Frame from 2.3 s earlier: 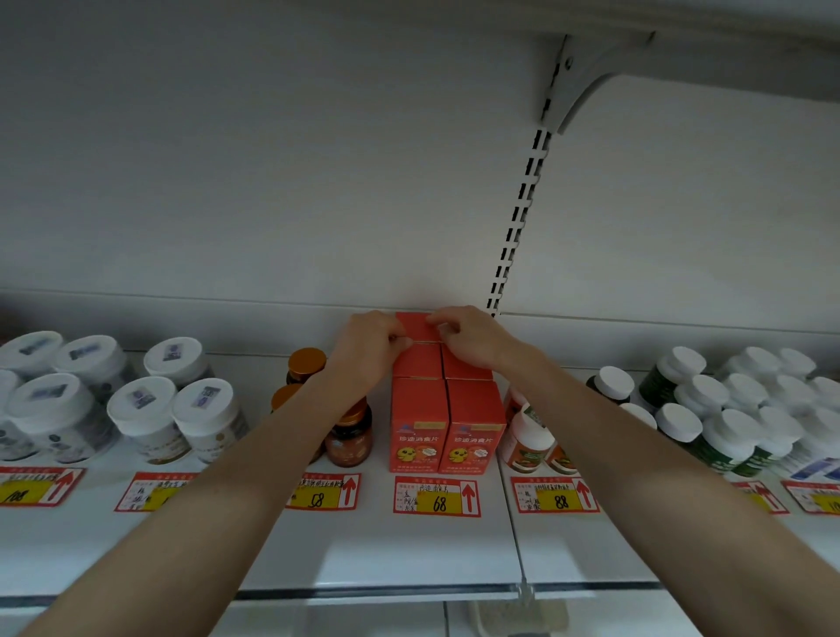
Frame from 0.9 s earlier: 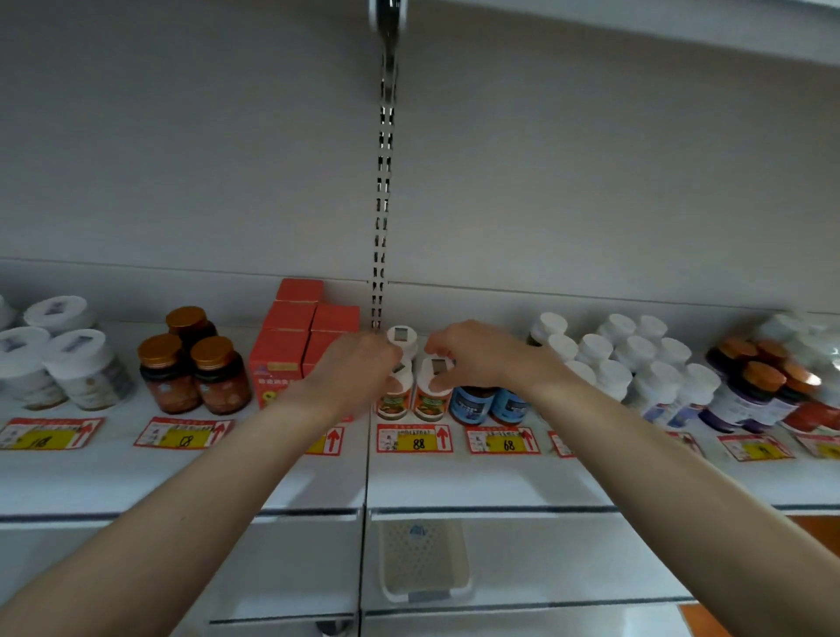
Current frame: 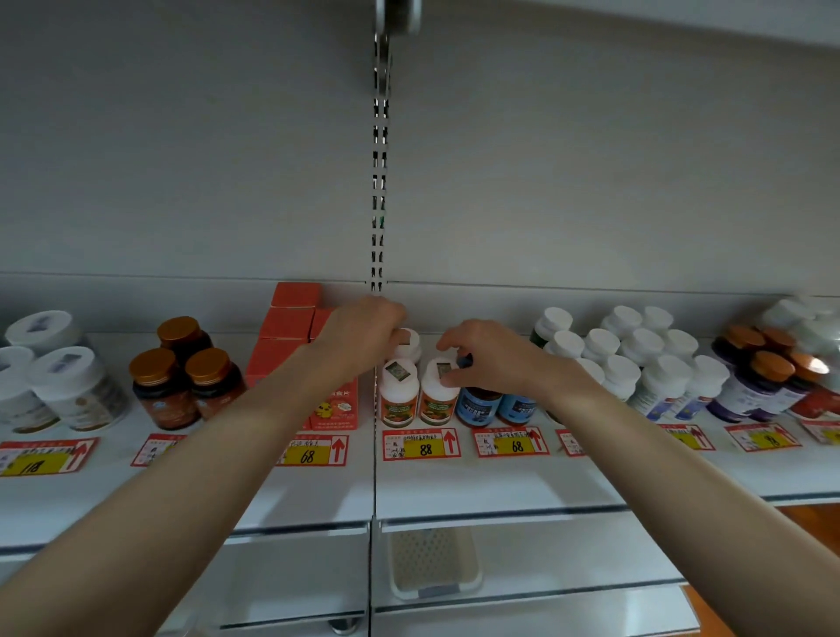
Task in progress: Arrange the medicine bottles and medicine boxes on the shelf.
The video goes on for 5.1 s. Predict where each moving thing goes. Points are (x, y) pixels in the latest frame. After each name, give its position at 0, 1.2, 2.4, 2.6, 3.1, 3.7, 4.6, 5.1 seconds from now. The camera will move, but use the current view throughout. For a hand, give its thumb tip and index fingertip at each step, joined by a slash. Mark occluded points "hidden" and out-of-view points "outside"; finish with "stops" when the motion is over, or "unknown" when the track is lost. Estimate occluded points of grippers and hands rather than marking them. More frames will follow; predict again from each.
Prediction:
dark bottle with blue label: (478, 406) (478, 406) (497, 397) (496, 397) (510, 389) stops
dark bottle with blue label: (517, 407) (517, 407) (527, 390) (526, 390) (529, 390) (529, 390) (535, 395) (535, 395)
white bottle with green label: (587, 373) (587, 373) (587, 373) (587, 373) (587, 373) (587, 373) (587, 373) (594, 396)
white bottle with green label: (619, 377) (619, 377) (619, 377) (619, 377) (619, 377) (619, 377) (619, 377) (630, 391)
left hand: (408, 324)/(392, 321) (427, 305)/(417, 313) (510, 377)/(502, 352) (509, 381)/(500, 356) (499, 338)/(486, 314) (501, 340)/(478, 338) (574, 309)/(558, 303) (603, 387)/(579, 363)
right hand: (437, 372)/(432, 339) (461, 371)/(456, 367) (526, 380)/(515, 354) (528, 383)/(517, 355) (526, 378)/(511, 353) (527, 377)/(515, 355) (654, 354)/(647, 362) (616, 380)/(605, 360)

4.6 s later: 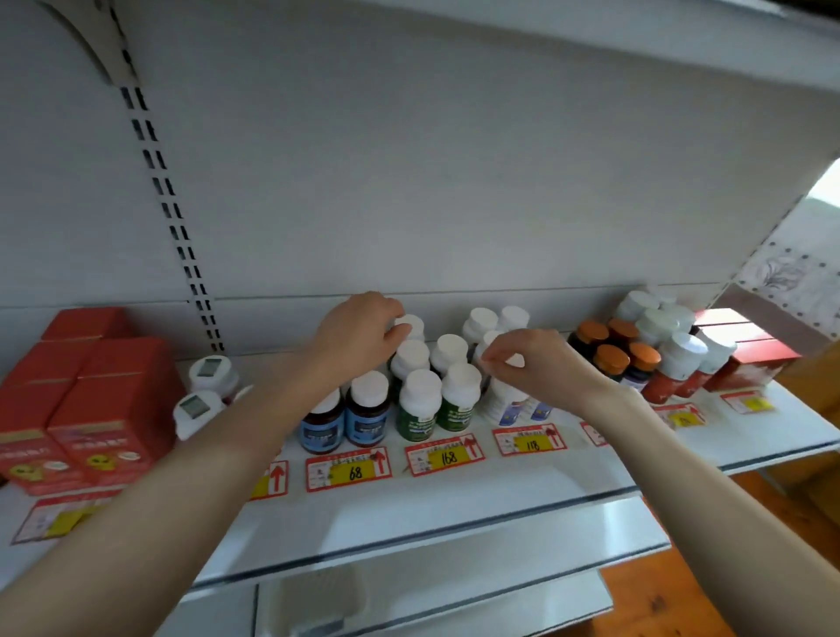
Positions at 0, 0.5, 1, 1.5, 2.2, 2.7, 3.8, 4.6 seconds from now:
white bottle with blue-purple label: (537, 407) (537, 407) (537, 407) (537, 407) (537, 407) (537, 407) (537, 407) (554, 388)
left hand: (406, 318)/(397, 312) (442, 399)/(422, 374) (432, 394)/(423, 373) (425, 337)/(402, 335) (435, 394)/(424, 372) (431, 354)/(404, 349) (422, 323)/(400, 318) (541, 380)/(527, 371)
right hand: (485, 360)/(482, 369) (454, 390)/(449, 369) (457, 389)/(444, 369) (451, 347)/(455, 337) (459, 389)/(447, 370) (439, 353)/(440, 337) (447, 343)/(447, 335) (551, 370)/(535, 345)

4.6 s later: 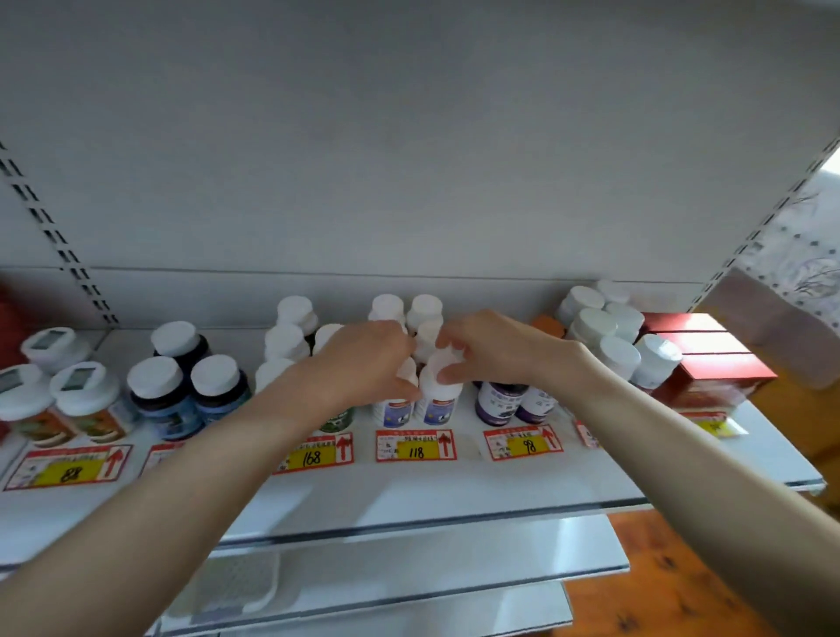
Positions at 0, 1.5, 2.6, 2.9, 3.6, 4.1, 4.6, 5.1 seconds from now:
dark bottle with orange cap: (497, 401) (497, 401) (497, 401) (497, 401) (521, 391) stops
dark bottle with orange cap: (537, 405) (537, 405) (537, 405) (537, 405) (562, 388) (553, 387) stops
left hand: (421, 381)/(405, 370) (412, 327)/(390, 325) (404, 265)/(394, 269) (495, 279)/(486, 262) (520, 380)/(520, 364) (521, 378)/(521, 363) (522, 317)/(509, 294) (511, 334)/(501, 328)
right hand: (435, 371)/(431, 341) (418, 334)/(425, 315) (455, 315)/(456, 318) (561, 336)/(556, 337) (556, 373)/(559, 363) (552, 365)/(556, 359) (549, 316)/(538, 301) (530, 330)/(523, 322)

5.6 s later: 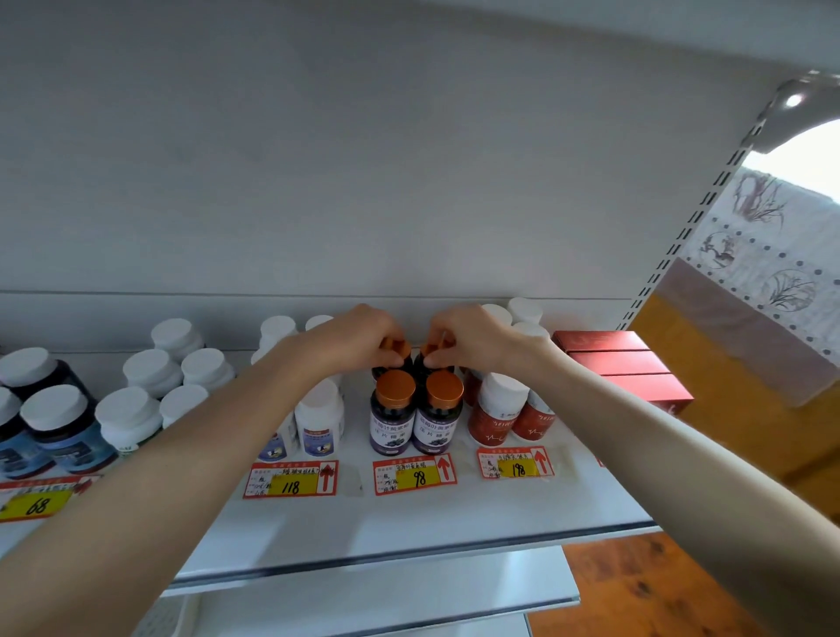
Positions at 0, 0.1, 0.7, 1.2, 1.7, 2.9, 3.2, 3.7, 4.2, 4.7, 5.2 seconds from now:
white bottle with red label: (534, 416) (534, 416) (534, 416) (534, 416) (553, 403) stops
left hand: (403, 358)/(397, 353) (403, 357)/(399, 351) (427, 288)/(429, 277) (536, 362)/(526, 333) (529, 397)/(519, 369) (513, 345)/(502, 321) (516, 347)/(504, 327) (513, 337)/(495, 321) (509, 316)/(486, 309) (493, 316)/(470, 311) (494, 311)/(474, 293)
right hand: (422, 357)/(430, 346) (421, 355)/(430, 346) (470, 351)/(458, 354) (587, 348)/(583, 351) (543, 399)/(531, 366) (520, 343)/(518, 327) (530, 350)/(524, 329) (530, 317)/(530, 320) (510, 314)/(512, 296) (506, 319)/(506, 302) (513, 305)/(512, 302)

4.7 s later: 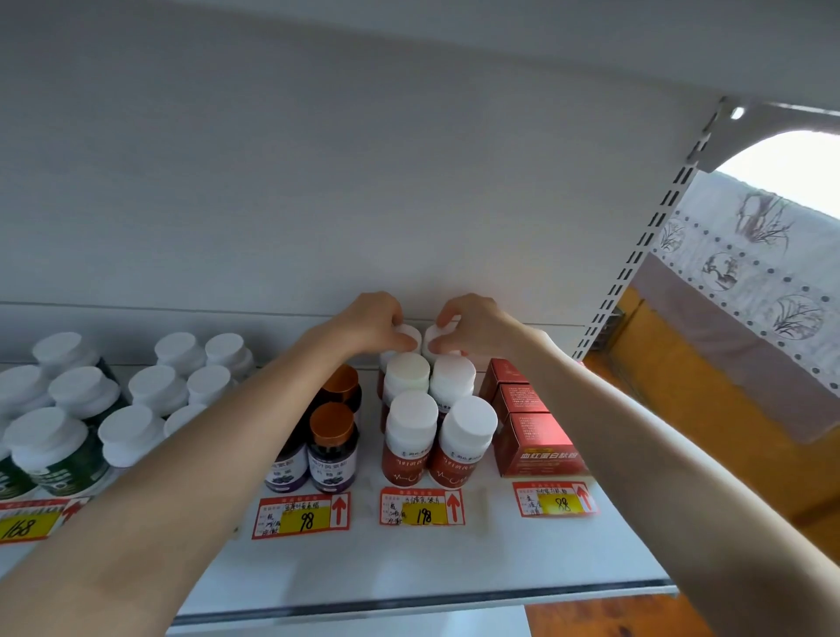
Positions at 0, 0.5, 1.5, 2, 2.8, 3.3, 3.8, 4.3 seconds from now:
wide dark red medicine box: (538, 444) (538, 444) (538, 444) (601, 456) (569, 441) stops
wide dark red medicine box: (522, 398) (522, 398) (522, 398) (522, 398) (522, 398) (522, 398) (544, 396) (545, 396)
left hand: (414, 341)/(393, 334) (416, 335)/(403, 314) (527, 350)/(520, 327) (556, 413)/(545, 381) (528, 419)/(510, 391) (532, 405)/(507, 375) (520, 396)/(504, 380) (525, 394)/(506, 371)
right hand: (428, 345)/(434, 325) (438, 329)/(441, 326) (572, 441)/(563, 426) (632, 459)/(612, 403) (612, 452)/(584, 397) (610, 442)/(587, 382) (589, 380)/(573, 372) (586, 385)/(573, 377)

